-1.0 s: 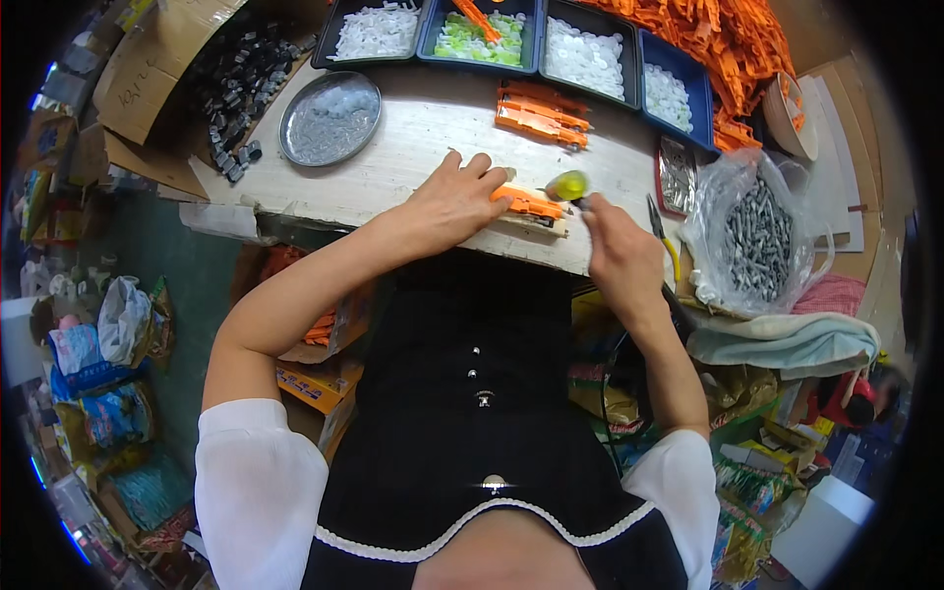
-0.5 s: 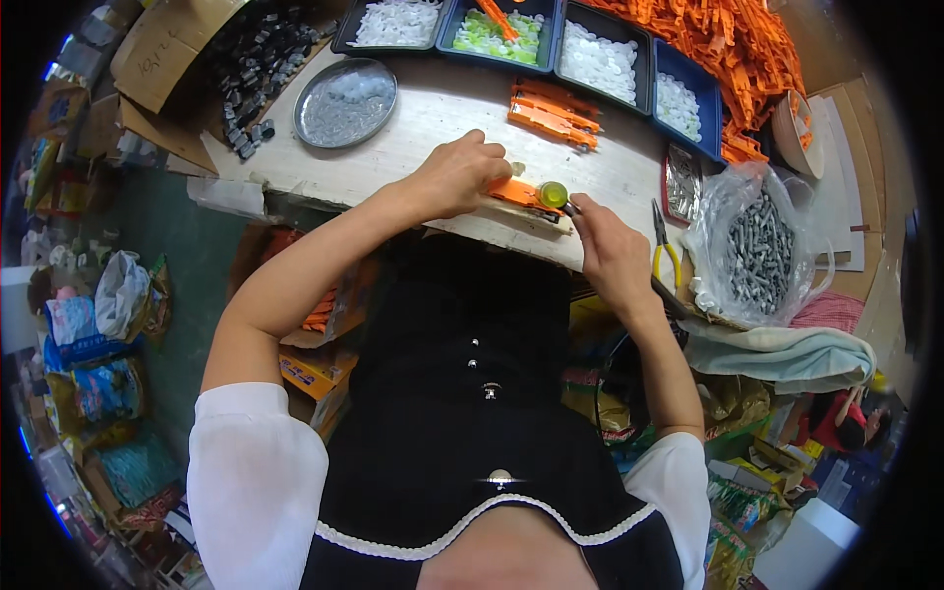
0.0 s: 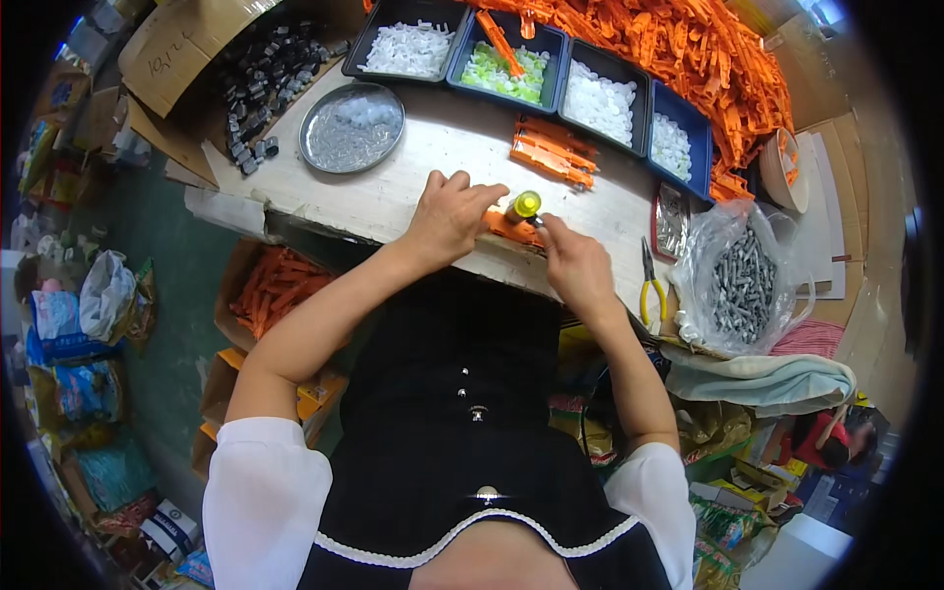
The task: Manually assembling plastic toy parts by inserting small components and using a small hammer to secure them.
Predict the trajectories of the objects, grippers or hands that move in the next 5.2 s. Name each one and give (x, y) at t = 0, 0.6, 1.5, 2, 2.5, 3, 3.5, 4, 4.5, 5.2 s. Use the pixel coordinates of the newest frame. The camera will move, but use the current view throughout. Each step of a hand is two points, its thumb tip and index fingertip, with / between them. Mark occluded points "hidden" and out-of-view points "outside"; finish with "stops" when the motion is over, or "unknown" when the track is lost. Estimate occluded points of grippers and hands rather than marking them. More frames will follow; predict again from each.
small hammer with yellow-green head: (535, 221) (564, 177) (639, 256) stops
orange plastic toy part: (510, 227) (511, 227) (526, 226) (531, 211) (532, 173) (553, 185) (543, 181) stops
orange plastic toy part: (500, 43) (500, 43) (500, 43) (500, 43) (490, 35) (577, 91) (507, 230) (524, 232) (539, 234) (493, 223)
left hand: (481, 218)/(504, 191) (516, 271)/(536, 251) (511, 227)/(516, 219) (515, 210)/(519, 209) (511, 173)/(518, 163) (516, 192)/(524, 180) (518, 170)/(508, 160) (280, 146)/(269, 146) (287, 168)/(282, 162) (463, 201)/(461, 200)
right hand: (553, 228)/(552, 215) (555, 196)/(554, 175) (653, 231)/(657, 215) (549, 89)/(546, 85) (492, 49)/(500, 42) (577, 92)/(583, 86) (526, 254)/(513, 224) (498, 244)/(479, 210) (498, 247)/(479, 211) (530, 229)/(524, 219)

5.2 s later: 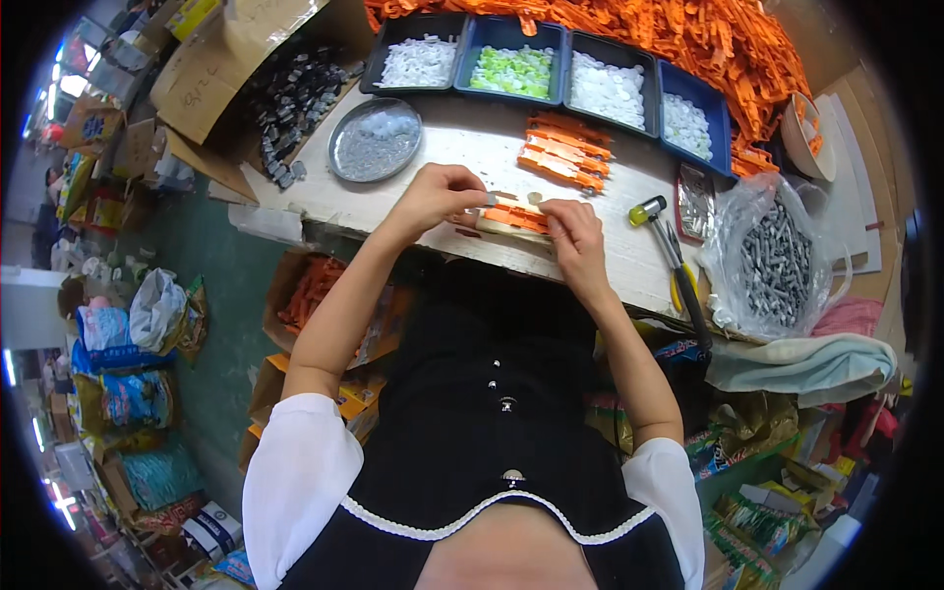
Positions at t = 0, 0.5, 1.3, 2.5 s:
orange plastic toy part: (518, 218) (523, 219) (535, 230) (535, 230)
small black and silver clip: (490, 199) (500, 213) stops
left hand: (483, 198)/(482, 197) (500, 205)/(498, 204) (540, 80)/(529, 72) (519, 47)/(525, 46)
right hand: (550, 220)/(544, 211) (542, 219)/(539, 214) (694, 218)/(703, 218) (702, 210)/(698, 203)

